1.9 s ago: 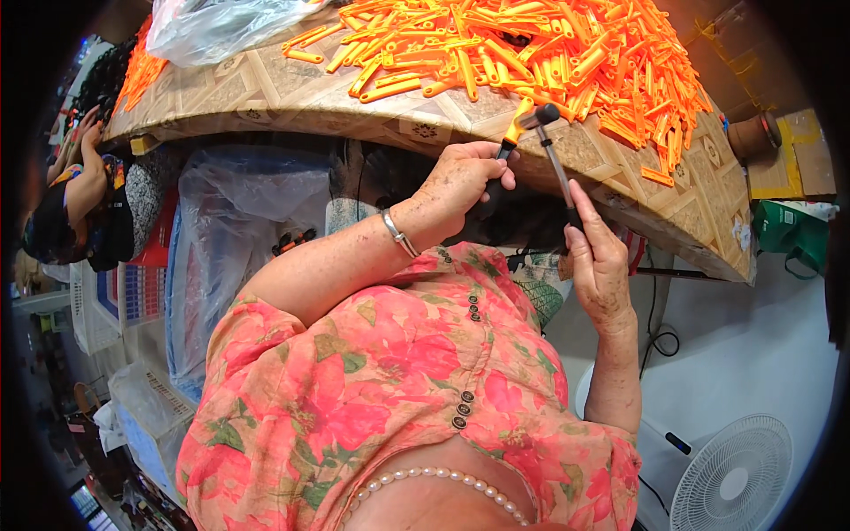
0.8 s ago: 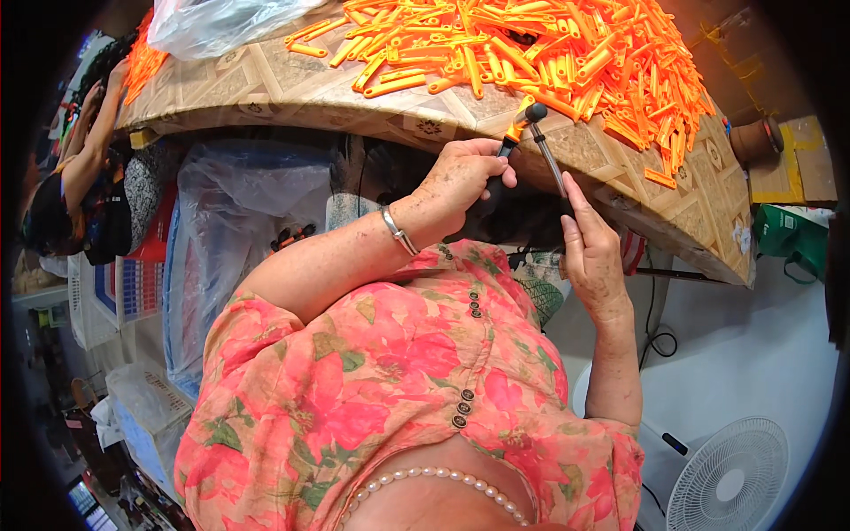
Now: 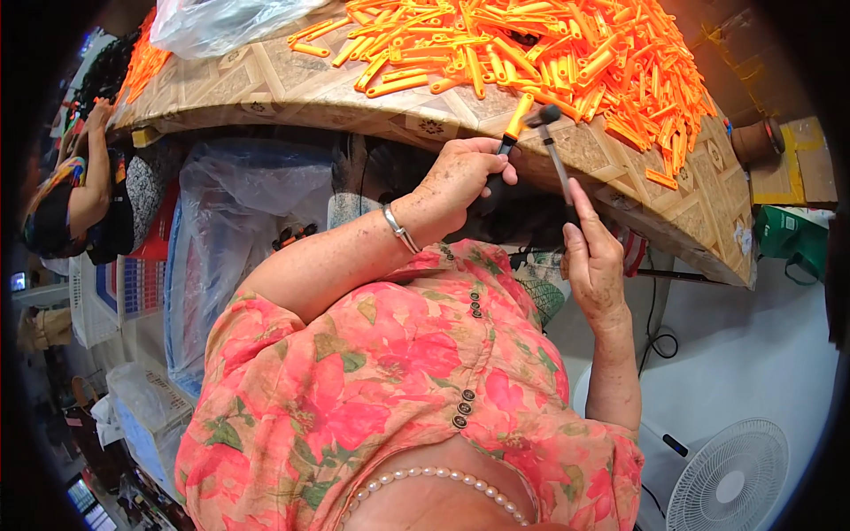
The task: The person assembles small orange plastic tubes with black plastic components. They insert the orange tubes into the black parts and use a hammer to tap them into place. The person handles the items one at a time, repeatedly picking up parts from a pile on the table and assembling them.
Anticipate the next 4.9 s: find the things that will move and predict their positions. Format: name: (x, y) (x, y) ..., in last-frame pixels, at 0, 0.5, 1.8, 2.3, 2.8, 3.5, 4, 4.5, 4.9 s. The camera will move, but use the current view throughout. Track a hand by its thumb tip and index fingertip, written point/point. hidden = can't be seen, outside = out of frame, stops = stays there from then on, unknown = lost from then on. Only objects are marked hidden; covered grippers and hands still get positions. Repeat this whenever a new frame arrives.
small hammer with black grip: (560, 173) (548, 178) (580, 187) (558, 192) (553, 170) (567, 178) (553, 189) (533, 179) (529, 175)
black utensil with orange handle: (509, 141) (505, 140) (493, 144) (488, 145) (488, 143) (483, 142) (491, 147) (489, 138) (489, 135)
left hand: (504, 158)/(519, 157) (504, 156)/(517, 155) (495, 168)/(492, 153) (483, 150)/(502, 161) (481, 146)/(498, 152) (473, 151)/(489, 156) (490, 157)/(500, 161) (488, 150)/(499, 155) (488, 148)/(499, 153)
right hand: (571, 229)/(575, 183) (563, 229)/(565, 182) (560, 228)/(567, 198) (542, 240)/(551, 206) (550, 221)/(558, 179) (562, 226)/(574, 184) (552, 238)/(562, 198) (544, 235)/(548, 192) (542, 232)/(544, 186)

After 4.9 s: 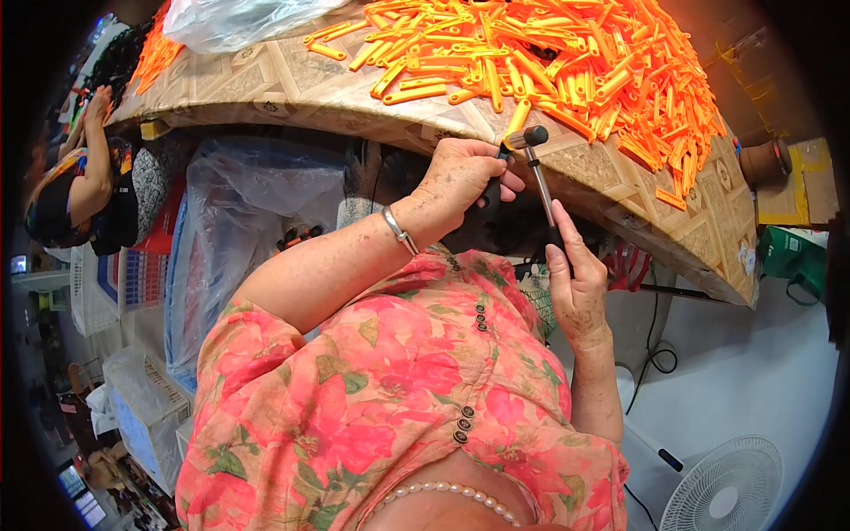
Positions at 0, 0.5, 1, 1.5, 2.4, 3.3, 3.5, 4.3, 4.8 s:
small hammer with black grip: (545, 192) (559, 182) (535, 184) (554, 183) (714, 214) (714, 214) (717, 218) (550, 202) (563, 189)
black utensil with orange handle: (505, 149) (505, 148) (505, 147) (505, 145) (560, 204) (508, 169) (502, 164) (508, 149) (509, 148)
left hand: (503, 162)/(514, 167) (504, 160)/(514, 165) (506, 158)/(516, 164) (507, 156)/(514, 163) (554, 223)/(567, 210) (518, 175)/(521, 193) (508, 172)/(519, 181) (511, 158)/(520, 171) (510, 158)/(519, 170)
right hand: (553, 249)/(557, 204) (560, 239)/(569, 193) (552, 232)/(551, 187) (566, 233)/(571, 189) (663, 219)/(683, 200) (682, 218)/(700, 214) (700, 231)/(714, 225) (556, 246)/(562, 197) (559, 239)/(572, 188)

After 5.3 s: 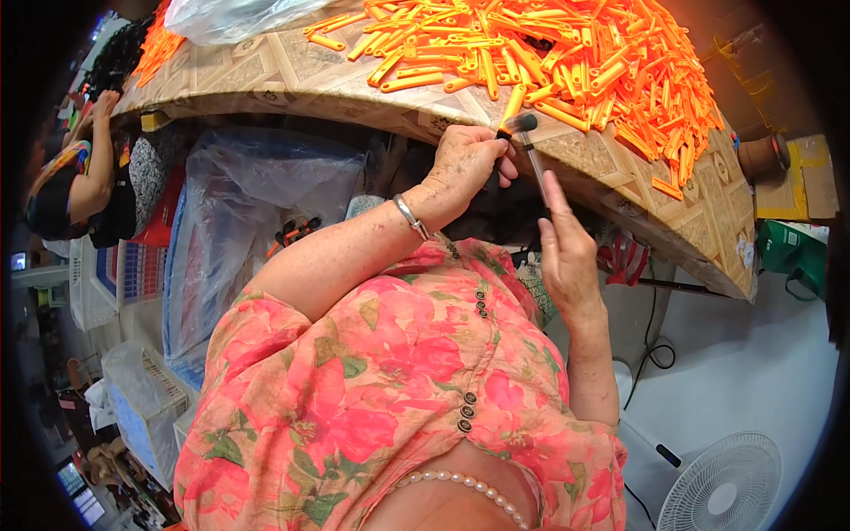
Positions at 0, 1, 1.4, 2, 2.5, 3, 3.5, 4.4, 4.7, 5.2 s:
small hammer with black grip: (539, 178) (565, 170) (551, 185) (728, 214) (706, 205) stops
black utensil with orange handle: (503, 134) (507, 136) (504, 136) (315, 174) hidden hidden hidden hidden hidden hidden
orange plastic handle tube: hidden hidden hidden hidden hidden hidden hidden (628, 179) (638, 212) (626, 215)
left hand: (505, 145)/(514, 157) (512, 146)/(518, 155) (505, 144)/(515, 156) (307, 162)/(325, 171) (266, 191)/(256, 186) (433, 51)/(443, 41) (437, 49)/(441, 41) (564, 77)/(571, 47) outside outside
right hand: (549, 221)/(555, 172) (562, 223)/(569, 177) (544, 229)/(557, 182) (703, 223)/(721, 211) (694, 205)/(706, 196) (679, 207)/(695, 197) (678, 207)/(695, 197) (627, 180)/(626, 164) (645, 213)/(640, 197) (636, 216)/(627, 199)

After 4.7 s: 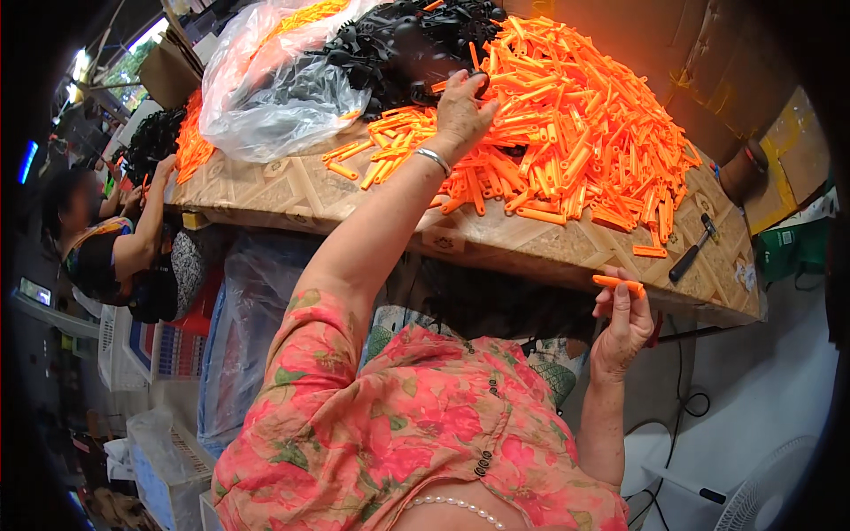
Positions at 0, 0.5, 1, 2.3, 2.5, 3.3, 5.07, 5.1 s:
orange plastic handle tube: (618, 284) (608, 289) (581, 279) (563, 300) (554, 301) (534, 306) (544, 313) (543, 313)
black pasta spoon head: hidden (441, 83) (488, 199) (512, 286) (506, 259) (497, 254) stops
left hand: (495, 105)/(485, 79) (473, 86)/(464, 72) (473, 195)/(484, 192) (533, 296)/(544, 268) (519, 272)/(536, 271) (512, 271)/(524, 272) (513, 275)/(520, 279) (514, 276)/(521, 280)
right hand: (624, 283)/(618, 270) (617, 288)/(608, 275) (590, 272)/(572, 265) (567, 277)/(556, 287) (549, 284)/(542, 288) (533, 306)/(539, 299) stops

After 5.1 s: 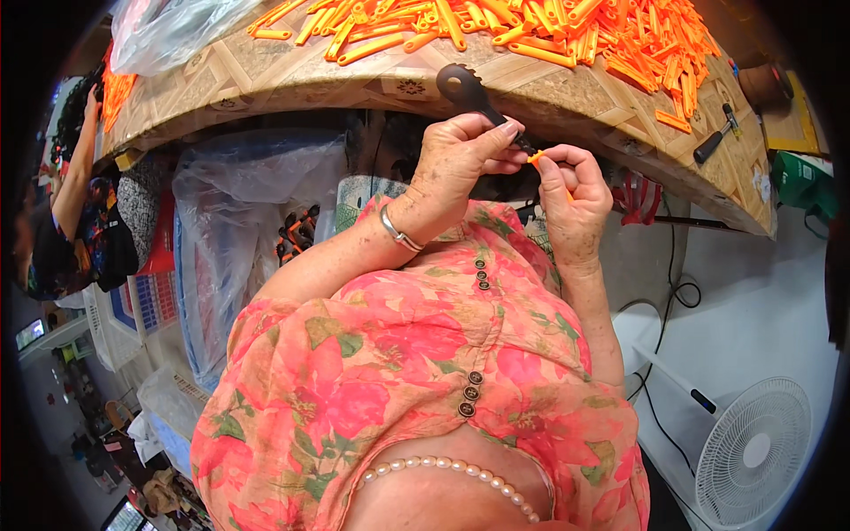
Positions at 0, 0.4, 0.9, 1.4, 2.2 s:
orange plastic handle tube: (551, 175) (546, 169) (553, 172) (544, 172) (510, 152)
black pasta spoon head: (481, 104) (489, 108) (489, 117) (477, 110) (430, 113)
left hand: (512, 126)/(519, 132) (524, 137)/(530, 135) (535, 165)/(541, 153) (518, 147)/(525, 144) (474, 128)/(484, 119)
right hand: (540, 161)/(544, 157) (534, 152)/(538, 147) (541, 161)/(541, 159) (524, 158)/(530, 158) (512, 141)/(519, 126)

